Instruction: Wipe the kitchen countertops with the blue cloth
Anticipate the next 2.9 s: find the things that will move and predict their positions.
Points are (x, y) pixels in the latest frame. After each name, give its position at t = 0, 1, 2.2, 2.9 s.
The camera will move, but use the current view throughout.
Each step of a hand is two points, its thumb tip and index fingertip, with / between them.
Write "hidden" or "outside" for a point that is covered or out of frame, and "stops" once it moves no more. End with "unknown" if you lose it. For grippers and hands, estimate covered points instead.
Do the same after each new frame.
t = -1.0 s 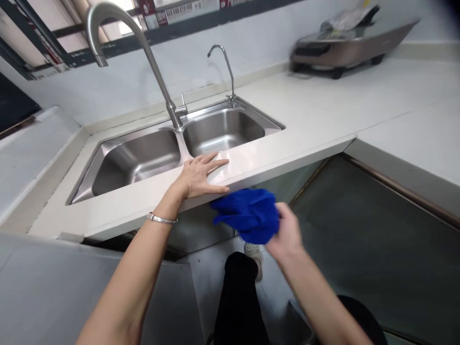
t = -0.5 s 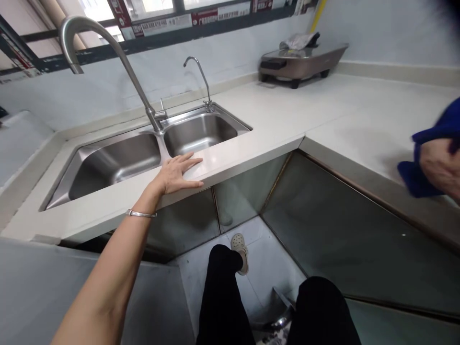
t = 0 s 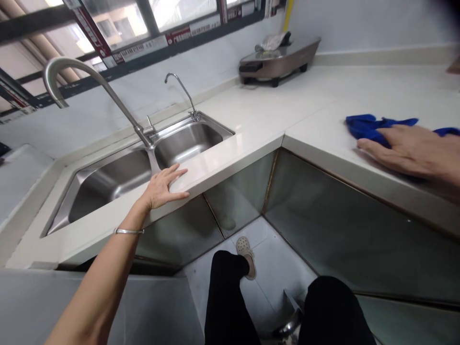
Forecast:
blue cloth: (388, 134) (203, 163) (401, 136) outside
left hand: (190, 194)/(186, 170) (186, 192)/(173, 158) (181, 188)/(177, 165) (260, 145)/(250, 131)
right hand: (355, 140)/(365, 141) (185, 175)/(179, 172) (361, 141)/(349, 132) (413, 149)/(393, 136)

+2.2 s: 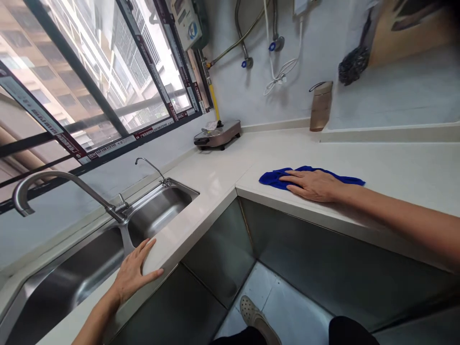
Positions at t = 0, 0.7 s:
blue cloth: (305, 179) (341, 181)
left hand: (159, 267)/(154, 240) (223, 202)/(213, 192)
right hand: (286, 187)/(278, 180) (314, 188)/(302, 180)

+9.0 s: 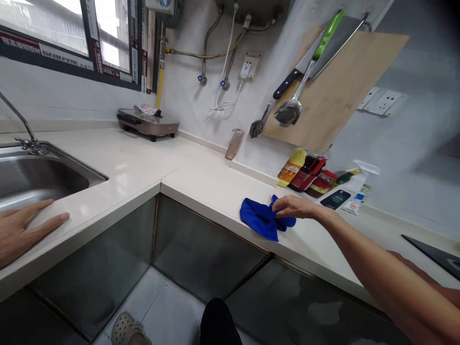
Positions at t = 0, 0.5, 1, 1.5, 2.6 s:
blue cloth: (266, 217) (268, 214) (257, 218) (203, 183) (174, 179)

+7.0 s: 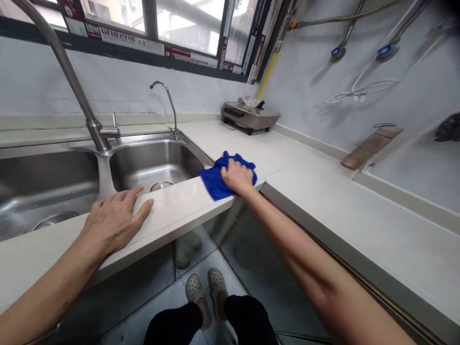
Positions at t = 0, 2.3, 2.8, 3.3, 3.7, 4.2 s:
blue cloth: (227, 176) hidden outside (151, 232) (218, 197) (246, 178)

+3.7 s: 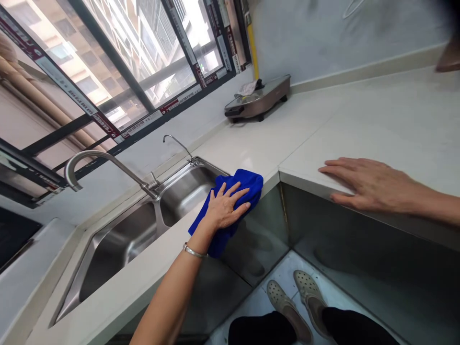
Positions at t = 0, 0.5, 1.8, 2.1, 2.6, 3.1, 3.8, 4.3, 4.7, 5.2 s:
blue cloth: (229, 208) (258, 176) (248, 183) (255, 178) (262, 173) (257, 177) (263, 177) (264, 177) (265, 181) (235, 200)
left hand: (249, 205)/(249, 189) (281, 167)/(279, 159) (276, 185)/(263, 165) (280, 178)/(270, 159) (273, 171)/(279, 159) (271, 169)/(268, 164) (279, 177)/(278, 160) (280, 176)/(278, 163) (268, 163)/(264, 155) (243, 190)/(242, 188)

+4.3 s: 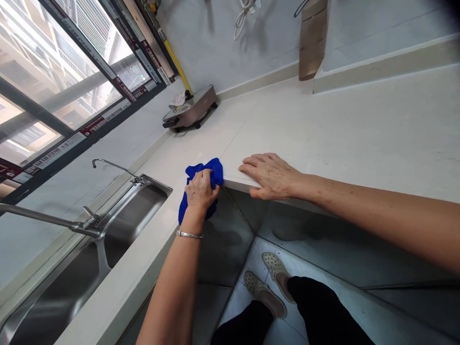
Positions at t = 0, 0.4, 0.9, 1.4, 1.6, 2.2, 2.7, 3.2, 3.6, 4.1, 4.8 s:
blue cloth: (201, 189) (203, 192) (177, 221) (119, 304) (126, 291) (183, 201) (178, 183) (177, 184) (176, 186) (173, 188) (162, 186)
left hand: (215, 185)/(211, 172) (201, 174)/(197, 168) (181, 209)/(184, 205) (126, 295)/(136, 279) (138, 276)/(147, 258) (189, 187)/(194, 181) (180, 170)/(182, 168) unknown

